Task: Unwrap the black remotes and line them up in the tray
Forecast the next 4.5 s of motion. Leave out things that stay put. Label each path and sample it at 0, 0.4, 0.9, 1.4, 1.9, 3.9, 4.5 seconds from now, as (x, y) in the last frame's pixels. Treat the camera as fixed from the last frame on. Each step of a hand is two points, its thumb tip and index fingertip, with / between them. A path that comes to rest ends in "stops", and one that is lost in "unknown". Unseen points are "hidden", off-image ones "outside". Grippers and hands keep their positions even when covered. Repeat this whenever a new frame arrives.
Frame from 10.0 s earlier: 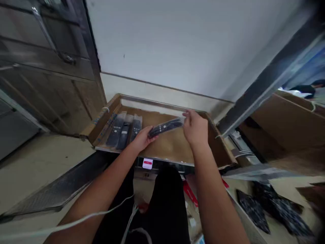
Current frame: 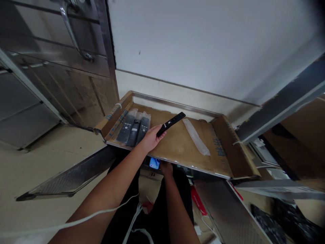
black remote control: (170, 123) (177, 129) (181, 133) (196, 136) stops
left hand: (162, 125)/(162, 127) (170, 130)/(171, 129) (171, 133)/(171, 133) (169, 131)/(170, 132) stops

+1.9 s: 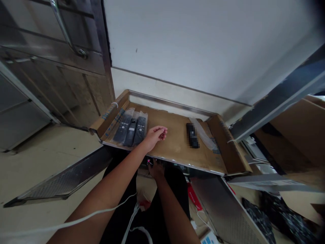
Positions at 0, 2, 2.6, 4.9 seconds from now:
left hand: (166, 129)/(166, 130) (165, 129)/(166, 129) (165, 129)/(166, 129) (146, 126)/(144, 125)

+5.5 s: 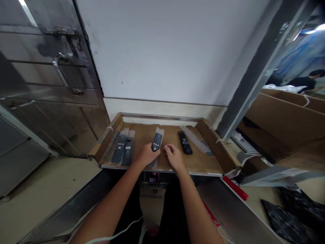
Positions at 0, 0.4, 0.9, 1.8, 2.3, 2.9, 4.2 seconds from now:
black remote control: (156, 145) (160, 156) (160, 143) (173, 138) (172, 141) stops
clear plastic sleeve: (156, 144) (159, 156) (158, 143) (169, 130) (140, 124) (152, 152) (153, 153)
left hand: (158, 151)/(156, 149) (160, 163)/(163, 157) (147, 135)/(148, 138) (163, 116)/(166, 119) (119, 114)/(122, 115) (138, 139)/(139, 139) (139, 139)/(140, 138)
right hand: (166, 146)/(166, 146) (172, 145)/(173, 144) (175, 145)/(175, 145) (181, 143)/(179, 143) (176, 145)/(179, 144) (172, 149)/(174, 144) unknown

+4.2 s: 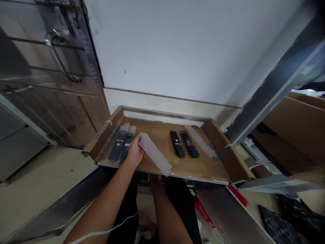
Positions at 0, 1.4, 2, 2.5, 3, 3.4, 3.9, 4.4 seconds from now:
black remote control: (126, 146) (126, 146) (126, 146) (126, 147) (137, 148) (141, 148) (148, 155) (162, 149)
clear plastic sleeve: (155, 154) (194, 137) (204, 147) stops
clear plastic sleeve: (127, 143) (127, 143) (127, 143) (128, 144) (140, 145) (144, 146) (147, 150) (158, 149)
left hand: (140, 137)/(142, 136) (146, 136)/(148, 136) (151, 140)/(152, 142) (137, 140)/(135, 134) (148, 147)/(140, 138) (146, 150)/(141, 147) (153, 137)/(148, 137) (146, 136)/(143, 137)

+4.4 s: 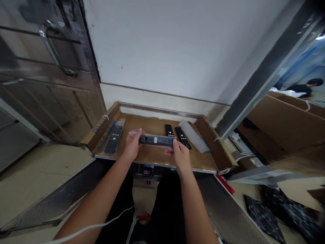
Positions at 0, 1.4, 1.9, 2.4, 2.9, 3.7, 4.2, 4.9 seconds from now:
black remote control: (156, 140) (145, 130) (140, 127) (143, 128) (144, 128) (149, 130) (151, 132) (159, 135)
clear plastic sleeve: (153, 140) (156, 115) (192, 107) (194, 120) (197, 130) (199, 137) stops
left hand: (142, 129)/(139, 130) (140, 130)/(142, 132) (135, 129)/(139, 130) (137, 130)/(141, 130) (138, 130)/(141, 131) (148, 136)/(146, 130) (152, 138)/(150, 130) (158, 141)/(159, 133)
right hand: (173, 139)/(169, 143) (174, 96)/(174, 98) (224, 105)/(225, 103) unknown

